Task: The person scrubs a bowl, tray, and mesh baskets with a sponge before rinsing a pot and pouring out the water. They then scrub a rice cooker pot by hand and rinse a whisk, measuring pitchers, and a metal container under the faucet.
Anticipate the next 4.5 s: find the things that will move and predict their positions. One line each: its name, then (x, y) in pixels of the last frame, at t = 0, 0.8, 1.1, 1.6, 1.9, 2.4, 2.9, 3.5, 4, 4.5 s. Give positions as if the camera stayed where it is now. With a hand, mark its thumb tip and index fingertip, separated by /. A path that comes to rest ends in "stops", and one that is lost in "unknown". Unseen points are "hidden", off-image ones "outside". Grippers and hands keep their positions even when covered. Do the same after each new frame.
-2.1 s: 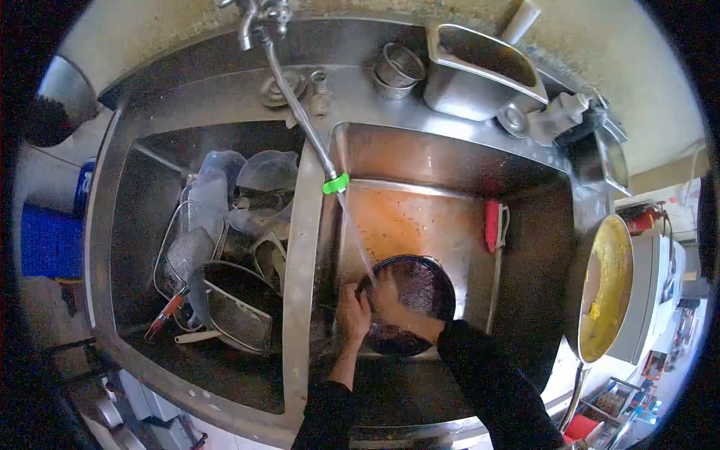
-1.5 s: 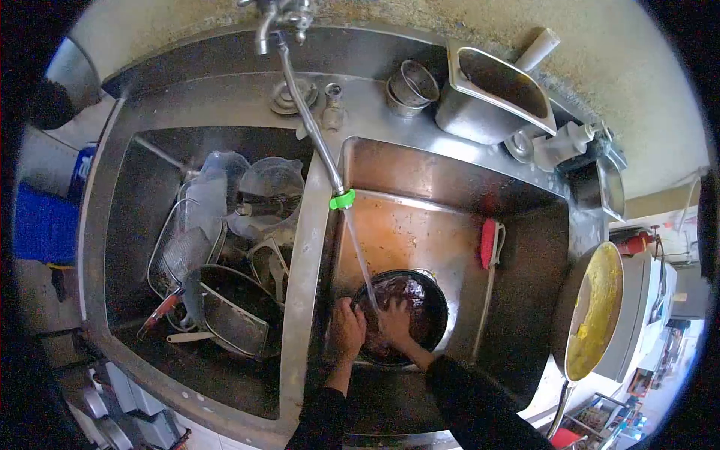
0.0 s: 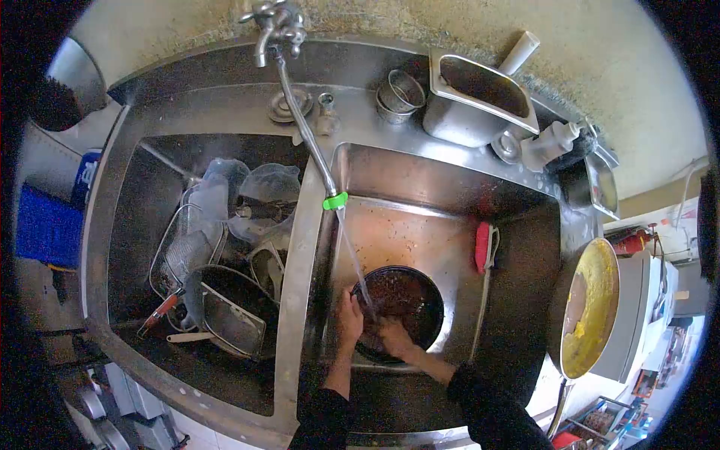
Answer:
black rice cooker pot with red rice: (396, 314) (396, 312) (396, 312) (408, 317) (449, 341) (463, 359) (470, 361) (468, 357) (435, 337) (399, 314)
left hand: (354, 295)/(352, 285) (369, 298)/(354, 294) (358, 297)/(357, 292) (363, 297)/(361, 284) (402, 322)/(402, 306) (414, 337)/(416, 321) (416, 345)/(415, 326) (417, 340)/(416, 326) (382, 325)/(378, 313) (355, 308)/(348, 301)
right hand: (378, 327)/(377, 317) (360, 292)/(354, 285) (396, 333)/(387, 322) (433, 359)/(428, 357) (470, 389)/(465, 385) (487, 405)/(481, 403) (498, 404)/(496, 401) (500, 399)/(498, 395) (471, 370)/(466, 368) (372, 328)/(370, 322)

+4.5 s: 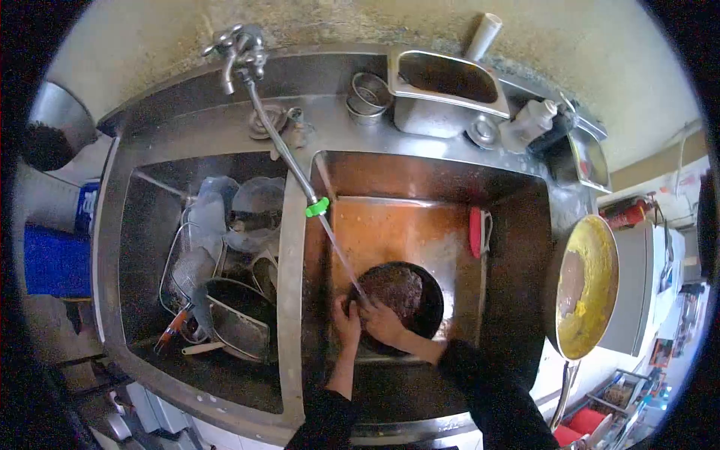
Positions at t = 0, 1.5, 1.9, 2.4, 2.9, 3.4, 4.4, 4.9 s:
left hand: (352, 305)/(346, 299) (351, 309)/(342, 295) (349, 304)/(342, 286) (349, 303)/(343, 286) (347, 307)/(336, 292) (363, 284)/(375, 285) (374, 286)/(380, 281) (374, 289)/(380, 283)
right hand: (372, 322)/(369, 317) (382, 321)/(389, 297) (390, 325)/(383, 316) (386, 316)/(388, 292) (377, 321)/(374, 306) (369, 302)/(361, 302) (271, 86)/(251, 72) (256, 69)/(249, 47)

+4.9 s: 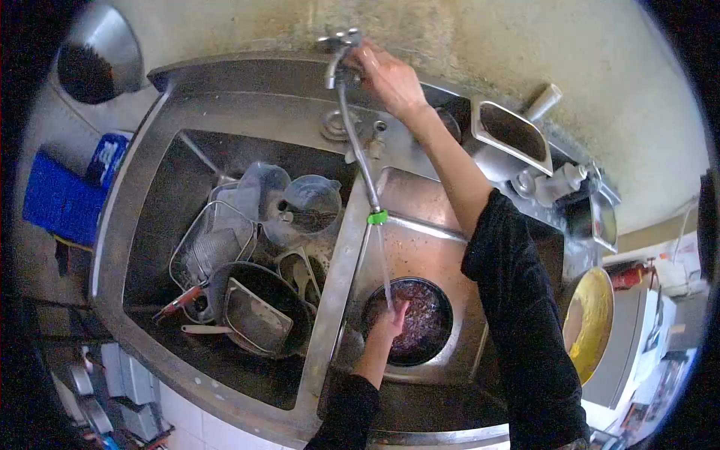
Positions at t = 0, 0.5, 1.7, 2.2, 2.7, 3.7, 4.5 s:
black rice cooker pot with red rice: (408, 321) (412, 321) outside outside outside outside outside
left hand: (392, 306)/(398, 301) (385, 293)/(382, 277) (428, 417)/(439, 398) (435, 425)/(447, 399) (432, 423)/(444, 390) (443, 426)/(450, 394) (440, 424)/(451, 402)
right hand: (362, 75)/(361, 53) (433, 329)/(431, 324) outside outside outside outside outside

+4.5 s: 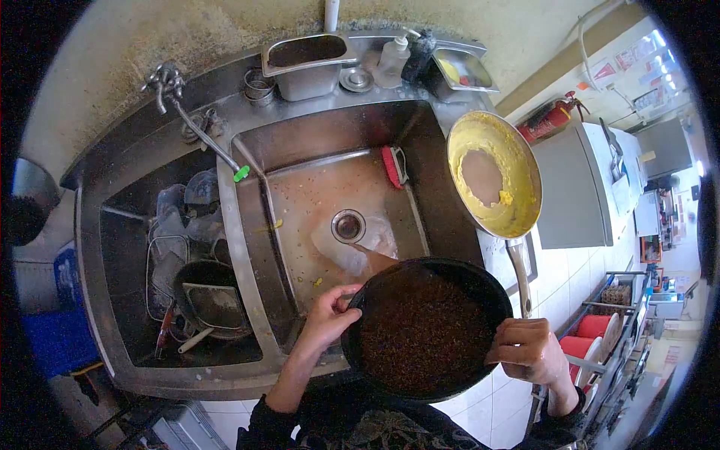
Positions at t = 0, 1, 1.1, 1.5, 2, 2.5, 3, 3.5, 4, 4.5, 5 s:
black rice cooker pot with red rice: (426, 330) (417, 393) (425, 400) (435, 380) (441, 351) (418, 331) (405, 292) (398, 279) (399, 278) (402, 304) (424, 370)
left hand: (360, 311)/(361, 287) (385, 359)/(390, 344) (393, 370)/(400, 357) (385, 372)/(381, 358) (380, 329)/(392, 298) (357, 306)/(370, 286) (347, 271)/(358, 261) (340, 262)/(353, 252) (336, 265)/(347, 257) (346, 293)/(354, 259) (386, 352)/(407, 324)
right hand: (505, 358)/(496, 357) (427, 375)/(427, 346) (426, 349)/(419, 314) (469, 405)/(482, 397) (458, 404)/(480, 400) (441, 391)/(470, 373) (434, 352)/(460, 330) (416, 329)/(462, 313) (415, 326)/(460, 305) (427, 371)/(458, 356) (446, 374)/(449, 353)

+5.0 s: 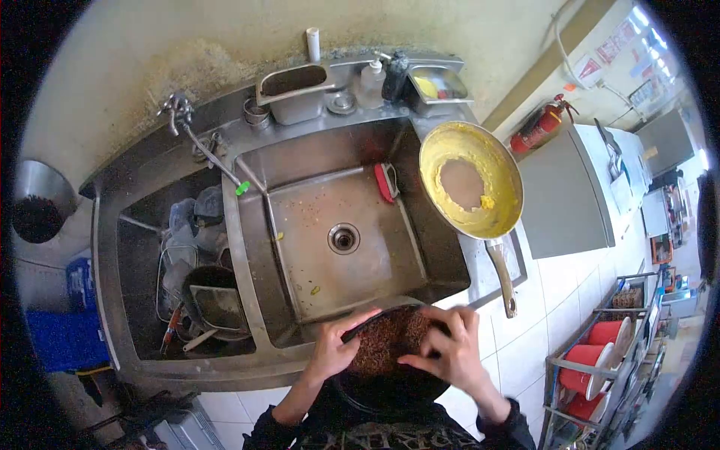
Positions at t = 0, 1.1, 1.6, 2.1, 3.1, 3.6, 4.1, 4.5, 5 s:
black rice cooker pot with red rice: (389, 357) (384, 302) (364, 274) (358, 261) (358, 260) (360, 261) (360, 258) (353, 254) (355, 262)
left hand: (355, 338)/(372, 311) (331, 302)/(337, 271) (316, 274)/(325, 248) (312, 263)/(322, 240) (312, 265)/(325, 245) (309, 247)/(322, 244) (305, 240)/(321, 239) (298, 237)/(310, 243) (300, 246)/(312, 250)
right hand: (406, 358)/(407, 336) (413, 360)/(435, 343) (385, 316)/(410, 297) (365, 293)/(408, 276) (363, 284)/(399, 265) (364, 282)/(406, 263) (367, 276)/(399, 256) (362, 269)/(395, 252) (361, 267)/(393, 251)

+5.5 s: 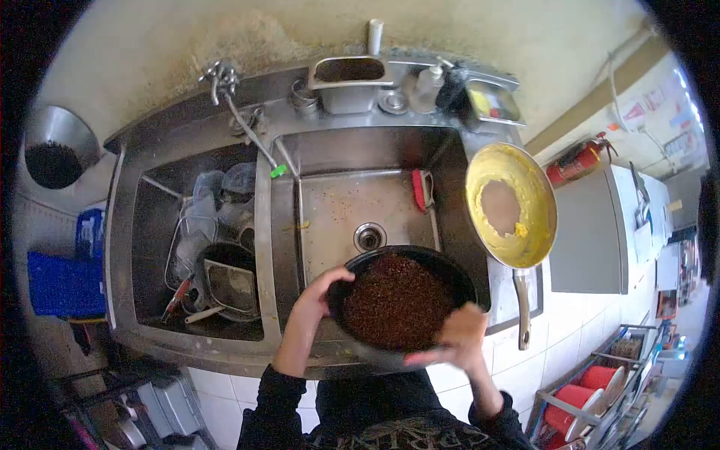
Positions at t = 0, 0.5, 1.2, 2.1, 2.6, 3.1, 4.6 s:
black rice cooker pot with red rice: (402, 304) (421, 402) (402, 312) (398, 266) (394, 259) (395, 264) (393, 265)
left hand: (351, 278)/(361, 265) (388, 374)/(418, 354) (344, 310)/(351, 279) (348, 241)/(363, 244) (345, 238)/(360, 239) (341, 250)/(356, 250) (340, 249)/(349, 253)
right hand: (411, 357)/(451, 348) (439, 368)/(452, 335) (419, 375)/(439, 366) (399, 292)/(432, 285) (395, 281)/(423, 266) (392, 271)/(420, 259) (391, 270)/(418, 257)

